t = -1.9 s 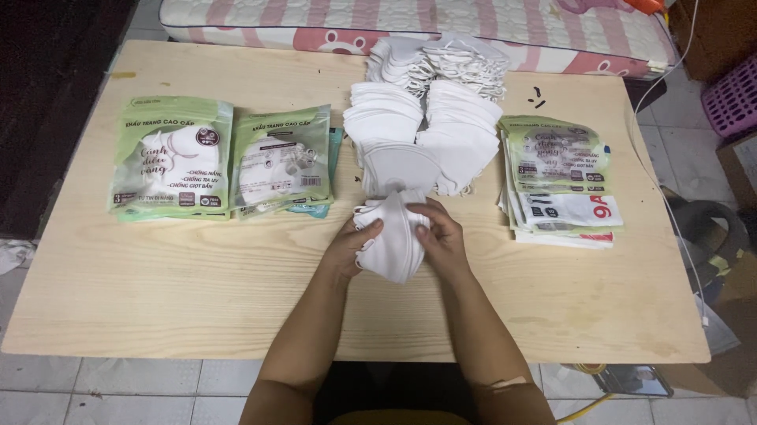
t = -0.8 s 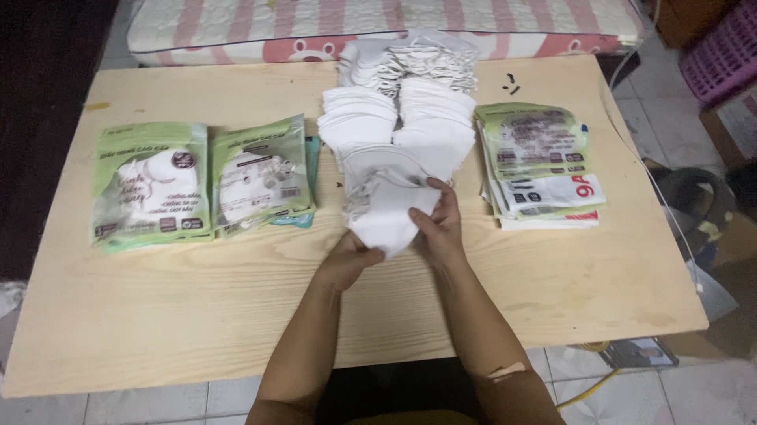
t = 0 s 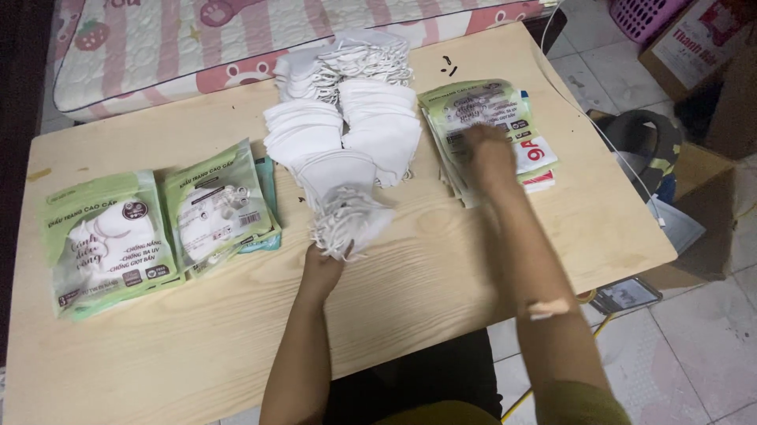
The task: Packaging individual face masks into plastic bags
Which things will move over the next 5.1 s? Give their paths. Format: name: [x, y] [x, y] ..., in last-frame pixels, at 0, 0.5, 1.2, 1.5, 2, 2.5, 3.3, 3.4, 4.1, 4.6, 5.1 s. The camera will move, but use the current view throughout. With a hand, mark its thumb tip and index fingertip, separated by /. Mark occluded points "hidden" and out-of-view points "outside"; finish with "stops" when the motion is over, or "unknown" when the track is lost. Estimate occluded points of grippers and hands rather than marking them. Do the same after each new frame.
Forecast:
bundle of white face masks: [350, 222] [348, 220] [343, 220] [338, 220] [270, 239] [408, 282] [452, 248] [453, 247] [373, 281] [371, 289] [363, 297]
green printed plastic mask bag: [475, 118] [477, 117] [478, 118] [483, 131] [370, 282] [339, 279] [299, 306] [297, 306] [307, 302] [296, 309] [301, 310]
left hand: [349, 241]/[345, 223] [352, 240]/[343, 220] [346, 236]/[339, 221] [346, 236]/[334, 219] [291, 262]/[266, 243] [386, 318]/[363, 268] [374, 320]/[358, 277] [355, 324]/[349, 280] [348, 289]/[344, 288] [342, 291]/[341, 298] [349, 294]/[350, 310]
right hand: [471, 149]/[463, 133] [497, 149]/[492, 147] [476, 150]/[465, 141] [472, 155]/[476, 157] [331, 290]/[324, 284] [419, 294]/[409, 262] [454, 260]/[457, 232] [455, 260]/[458, 232] [378, 293]/[373, 268] [376, 306]/[369, 292] [352, 308]/[346, 299]

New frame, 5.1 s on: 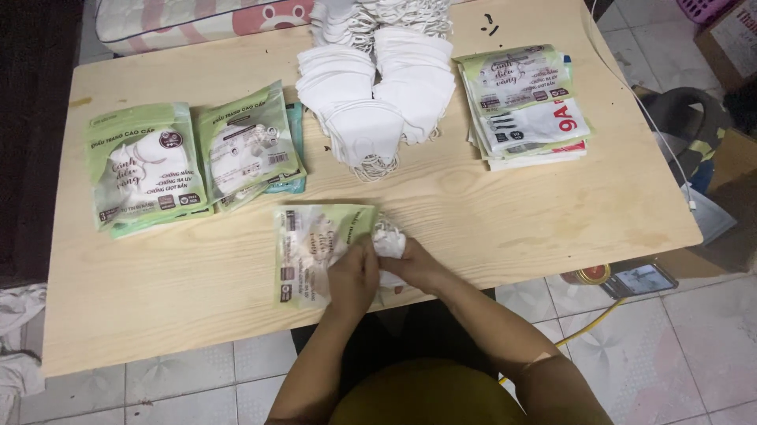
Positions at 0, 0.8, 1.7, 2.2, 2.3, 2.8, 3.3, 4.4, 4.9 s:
bundle of white face masks: [384, 251] [352, 250] [344, 249] [340, 252] [335, 252] [338, 252] [373, 261] [370, 262] [325, 224]
green printed plastic mask bag: [326, 254] [360, 252] [353, 253] [346, 250] [344, 249] [349, 249] [366, 248] [367, 248] [326, 205]
left hand: [374, 244]/[373, 260] [406, 268]/[393, 243] [383, 265]/[381, 264] [336, 237]/[321, 213] [321, 236]/[307, 216] [326, 263]/[302, 251] [407, 314]/[389, 282] [357, 274]/[321, 244] [271, 273]/[239, 255]
right hand: [373, 261]/[368, 252] [397, 235]/[388, 229] [371, 250]/[379, 219] [353, 286]/[356, 241] [353, 287]/[357, 244] [362, 284]/[359, 239] [401, 247]/[394, 222] [395, 260]/[419, 216] [341, 213]/[353, 195]

